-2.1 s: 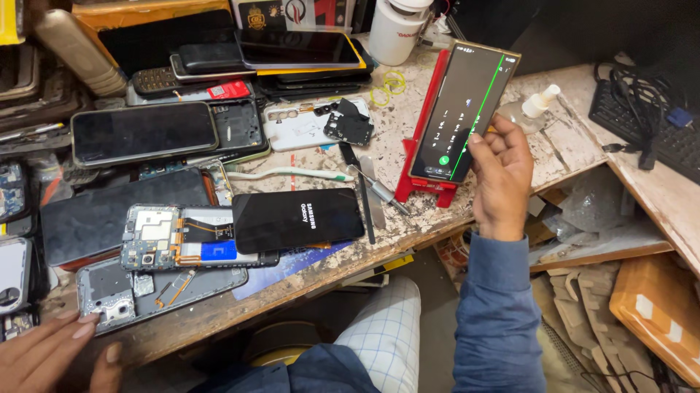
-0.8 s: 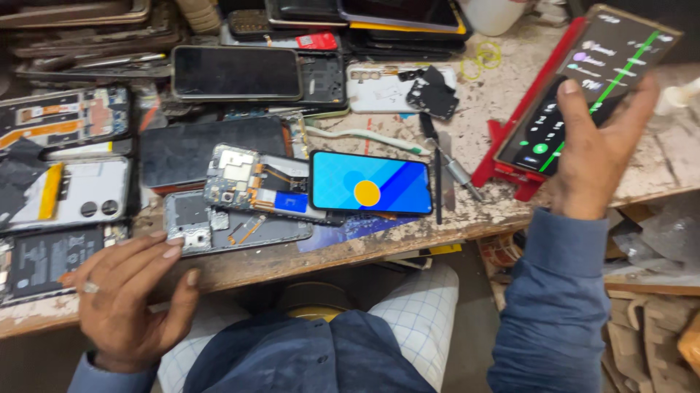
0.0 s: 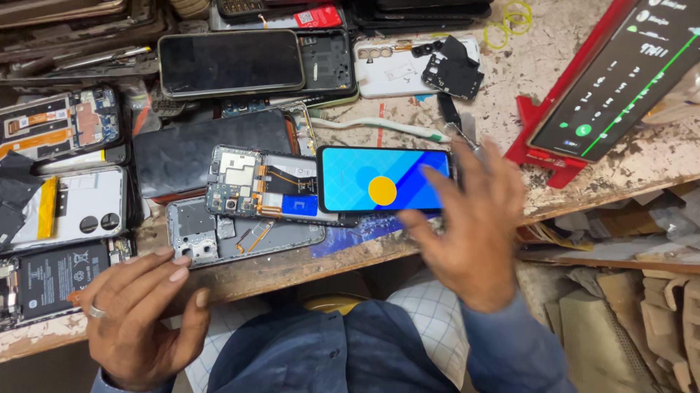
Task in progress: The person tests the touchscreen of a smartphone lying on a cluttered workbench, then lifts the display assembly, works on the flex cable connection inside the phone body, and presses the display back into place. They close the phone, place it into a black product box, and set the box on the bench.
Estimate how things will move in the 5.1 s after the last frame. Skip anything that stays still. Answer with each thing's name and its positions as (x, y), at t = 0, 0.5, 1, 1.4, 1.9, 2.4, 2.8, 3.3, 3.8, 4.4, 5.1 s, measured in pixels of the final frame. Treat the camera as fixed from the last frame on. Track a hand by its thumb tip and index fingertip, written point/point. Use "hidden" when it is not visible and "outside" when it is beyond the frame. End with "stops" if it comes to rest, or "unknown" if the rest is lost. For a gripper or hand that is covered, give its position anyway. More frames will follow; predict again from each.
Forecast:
left hand: (202, 284)/(180, 273) (217, 267)/(197, 256) (225, 267)/(205, 249) (229, 260)/(209, 243) (237, 255)/(219, 238) (238, 263)/(221, 247) (238, 264)/(222, 249) (228, 269)/(210, 249) (224, 268)/(205, 250) (230, 270)/(210, 255) (270, 255)/(248, 205)
right hand: (396, 212)/(426, 166) (397, 243)/(428, 196) (380, 248)/(395, 226) (375, 239)/(390, 220) (369, 232)/(401, 184) (408, 222)/(464, 159) (405, 254)/(443, 207) (380, 248)/(396, 220) (375, 251)/(388, 224) (388, 238)/(403, 214) (354, 269)/(360, 251)

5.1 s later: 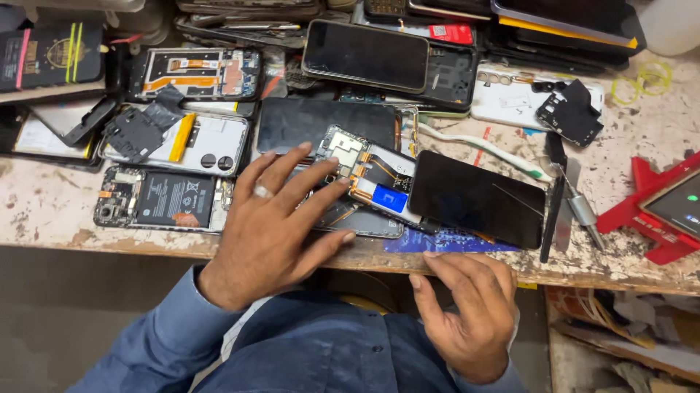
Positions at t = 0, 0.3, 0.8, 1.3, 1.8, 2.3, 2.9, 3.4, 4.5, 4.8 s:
opened phone body with exposed circuit board and flex cable: (374, 175) (372, 177) (358, 176) (358, 181) (356, 182) (364, 178) stops
left hand: (345, 234)/(341, 182) (324, 214)/(333, 172) (307, 215)/(314, 178) (316, 228)/(322, 188) (322, 231)/(330, 188) (326, 246)/(328, 201) (332, 241)/(330, 196) (329, 240)/(326, 193) (331, 234)/(328, 191) (330, 233)/(328, 190)
right hand: (415, 274)/(430, 257) (385, 253)/(386, 236) (334, 227)/(333, 210) (344, 232)/(346, 222) (346, 238)/(349, 220) (416, 259)/(481, 203) (410, 260)/(468, 196) (476, 253)/(555, 214) (439, 266)/(479, 248) (504, 268)/(543, 263)

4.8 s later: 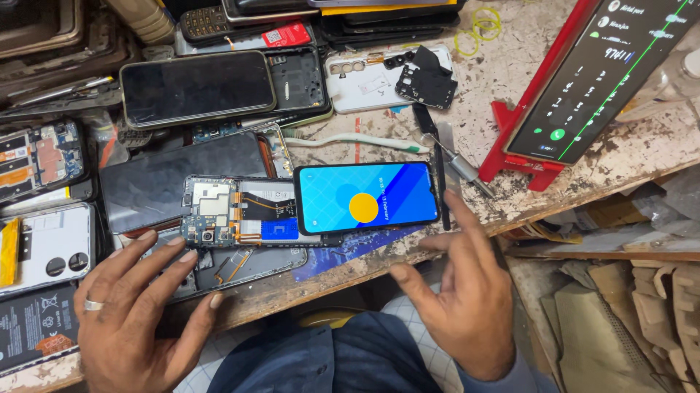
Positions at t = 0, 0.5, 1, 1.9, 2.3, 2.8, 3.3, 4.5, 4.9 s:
left hand: (217, 297)/(190, 258) (220, 296)/(193, 259) (218, 299)/(191, 261) (218, 308)/(187, 269) (211, 309)/(180, 269) (210, 312)/(178, 272) (207, 316)/(175, 275) (200, 320)/(167, 280) (201, 311)/(168, 273)
right hand: (392, 265)/(427, 245) (321, 308)/(357, 268) (331, 300)/(370, 269) (309, 327)/(362, 298) (354, 270)/(400, 268) (319, 322)/(370, 302) (320, 286)/(377, 277) (281, 290)/(309, 203) (375, 258)/(414, 201)

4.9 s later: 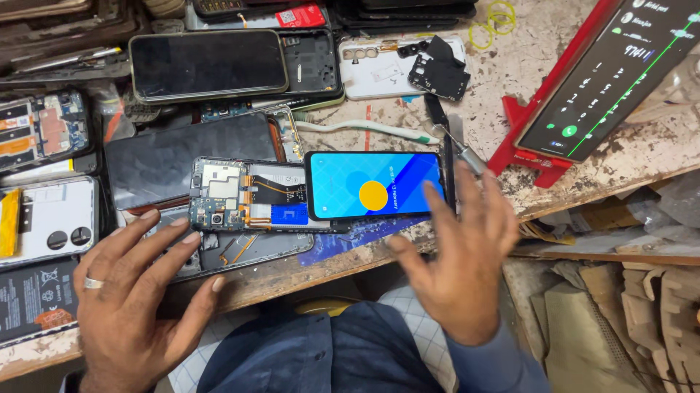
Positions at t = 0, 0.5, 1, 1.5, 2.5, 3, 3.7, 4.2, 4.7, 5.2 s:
left hand: (217, 281)/(189, 241) (225, 279)/(197, 240) (221, 275)/(194, 236) (226, 286)/(198, 247) (219, 299)/(188, 257) (215, 297)/(186, 252) (220, 294)/(192, 249) (237, 297)/(208, 248) (300, 292)/(275, 221) (301, 290)/(277, 220)
right hand: (387, 237)/(427, 184) (315, 278)/(350, 199) (409, 241)/(454, 186) (330, 303)/(363, 230) (314, 268)/(358, 175) (331, 254)/(376, 163) (336, 276)/(363, 211) (340, 270)/(370, 204) (343, 300)/(367, 227) (322, 290)/(348, 199)

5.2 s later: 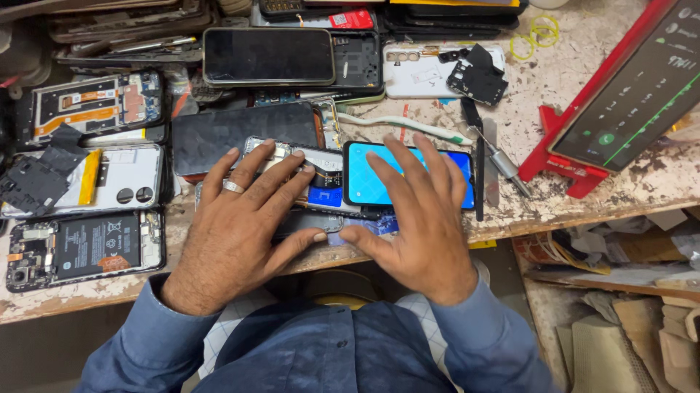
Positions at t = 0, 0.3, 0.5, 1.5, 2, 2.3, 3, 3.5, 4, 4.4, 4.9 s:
smartphone display assembly: (409, 176) (409, 176) (409, 176) (412, 183) (425, 187) (421, 180) stops
left hand: (321, 236)/(307, 171) (317, 236)/(303, 171) (318, 236)/(302, 171) (400, 226)/(414, 140) (411, 240)/(417, 142) (374, 227)/(369, 137) (414, 260)/(407, 170) (379, 278)/(356, 192) (430, 296)/(423, 209) (411, 261)/(395, 175) (421, 279)/(414, 193)
right hand: (339, 233)/(370, 157) (332, 216)/(363, 138) (331, 216)/(362, 142) (466, 266)/(437, 233) (559, 221)/(459, 159) (554, 210)/(454, 138) (547, 204)/(449, 136) (553, 210)/(461, 136) (551, 224)/(454, 156) (559, 221)/(456, 149) (552, 212)/(460, 144)

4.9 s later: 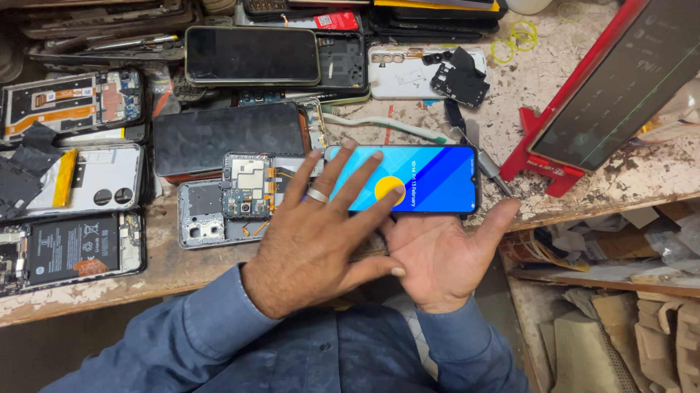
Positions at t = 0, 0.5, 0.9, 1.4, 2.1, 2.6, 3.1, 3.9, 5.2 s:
smartphone display assembly: (401, 179) (401, 176) (400, 178) (400, 179) (402, 183) (401, 182) (403, 181) (408, 187) (411, 192)
opened phone body with exposed circuit board and flex cable: (282, 187) (282, 187) (282, 187) (282, 187) (282, 187) (282, 187) (282, 187) (275, 210) (295, 209)
left hand: (401, 271)/(394, 188) (361, 242)/(324, 153) (366, 257)/(343, 173) (408, 297)/(411, 202) (446, 318)/(446, 222) (430, 295)/(411, 205) (389, 287)/(380, 208) (272, 247)/(273, 220) (285, 241)/(282, 229)
right hand: (524, 206)/(438, 141) (529, 198)/(434, 135) (527, 200)/(433, 137) (521, 206)/(429, 152) (518, 207)/(435, 172) (521, 209)/(425, 162) (526, 208)/(437, 149) (523, 215)/(435, 145) (541, 219)/(443, 151)

